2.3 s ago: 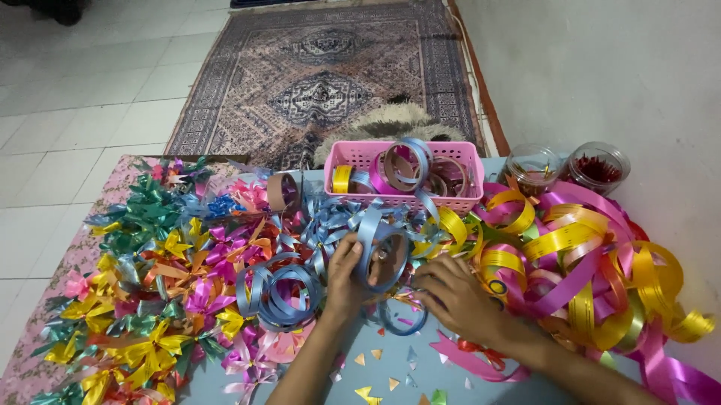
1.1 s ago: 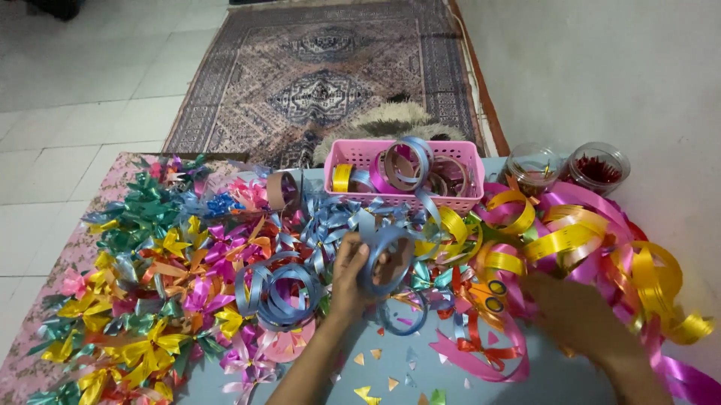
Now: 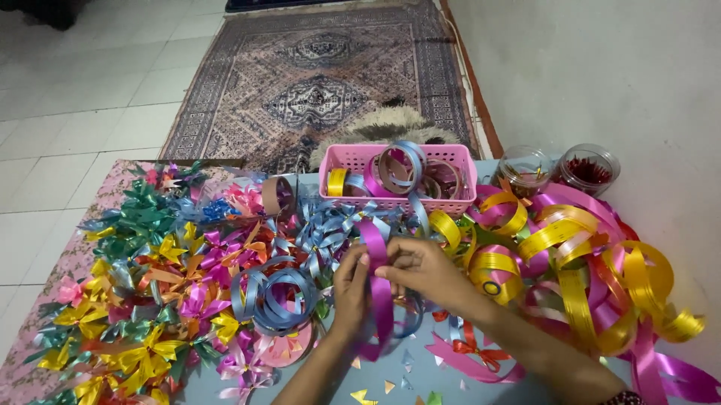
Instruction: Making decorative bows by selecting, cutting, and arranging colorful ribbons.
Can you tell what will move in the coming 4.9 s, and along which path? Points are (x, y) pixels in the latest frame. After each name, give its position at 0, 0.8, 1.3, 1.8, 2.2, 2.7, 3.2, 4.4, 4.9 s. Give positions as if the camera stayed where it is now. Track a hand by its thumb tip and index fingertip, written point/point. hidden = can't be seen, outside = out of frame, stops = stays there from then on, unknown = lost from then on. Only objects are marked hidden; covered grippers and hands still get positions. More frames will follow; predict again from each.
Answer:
blue ribbon roll: (372, 261) (376, 249) (375, 253) (370, 255) (376, 257) (378, 256) (383, 262) (391, 266) (388, 265)
magenta ribbon strip: (380, 283) (381, 282) (380, 291) (433, 376) stops
small orange scissors: (488, 289) (488, 289) (488, 289) (488, 289) (475, 298) (526, 277) (448, 293) stops
left hand: (367, 260)/(379, 253) (374, 261)/(383, 258) (389, 267)/(393, 258) (372, 254)/(381, 258) (375, 261)/(378, 250) (376, 262)/(381, 257) (388, 262)/(391, 264) (397, 268)/(398, 269) (394, 266)/(395, 270)
right hand: (381, 275)/(384, 272) (390, 271)/(391, 262) (403, 250)/(397, 229) (447, 259)/(443, 262) (491, 304)/(473, 278) (561, 341)/(542, 271) (448, 311)/(436, 278) (445, 314)/(429, 282) (449, 311)/(430, 282)

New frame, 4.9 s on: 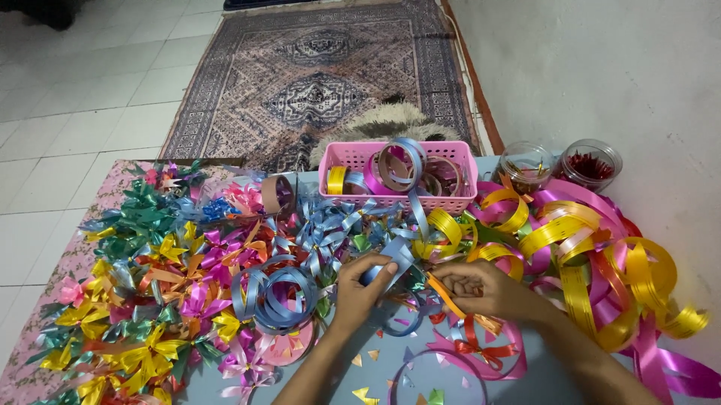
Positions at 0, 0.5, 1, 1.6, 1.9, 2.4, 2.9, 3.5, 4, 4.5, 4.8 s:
blue ribbon roll: (389, 264) (392, 267) (384, 260) (377, 256) (374, 254) (374, 255) (381, 263) (380, 257) (380, 257) (389, 256) (392, 256)
magenta ribbon strip: (437, 377) (437, 377) (437, 377) (437, 377) (437, 377) (399, 372) (461, 265) (356, 281) (360, 275) (389, 285) (392, 285)
small orange scissors: (443, 294) (443, 294) (455, 279) (527, 294) (509, 286) stops
left hand: (394, 265)/(396, 269) (398, 270)/(398, 272) (389, 263)/(390, 264) (380, 261)/(382, 258) (379, 262)/(381, 257) (378, 262)/(381, 258) (375, 253)/(378, 251) (357, 251)/(362, 236) (363, 249)/(372, 244) (398, 268)/(402, 256) (401, 273)/(407, 263)
right hand: (450, 310)/(430, 281) (451, 308)/(434, 279) (461, 285)/(442, 258) (547, 315)/(522, 290) (522, 316)/(516, 284) (417, 360)/(410, 350) (462, 245)/(461, 227) (386, 324)/(366, 270) (392, 300)/(373, 292) (423, 240)/(416, 206) (427, 245)/(417, 222)

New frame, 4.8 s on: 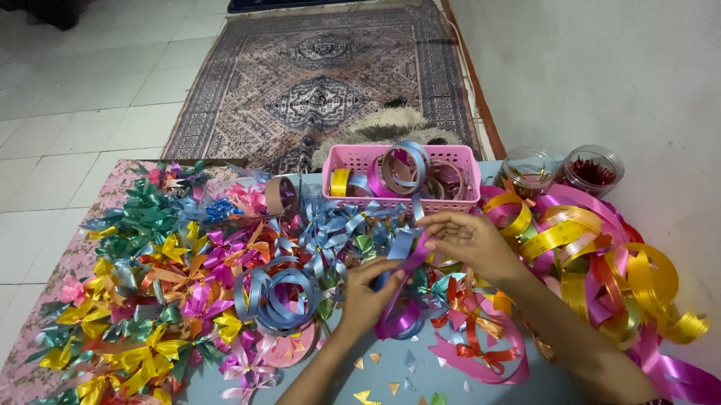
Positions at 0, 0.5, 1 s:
magenta ribbon strip: (400, 287) (397, 298) (394, 300)
left hand: (403, 276)/(410, 266) (389, 265)/(396, 258) (397, 267)/(406, 261)
right hand: (430, 248)/(420, 225) (425, 264)/(419, 260) (412, 271)/(406, 257)

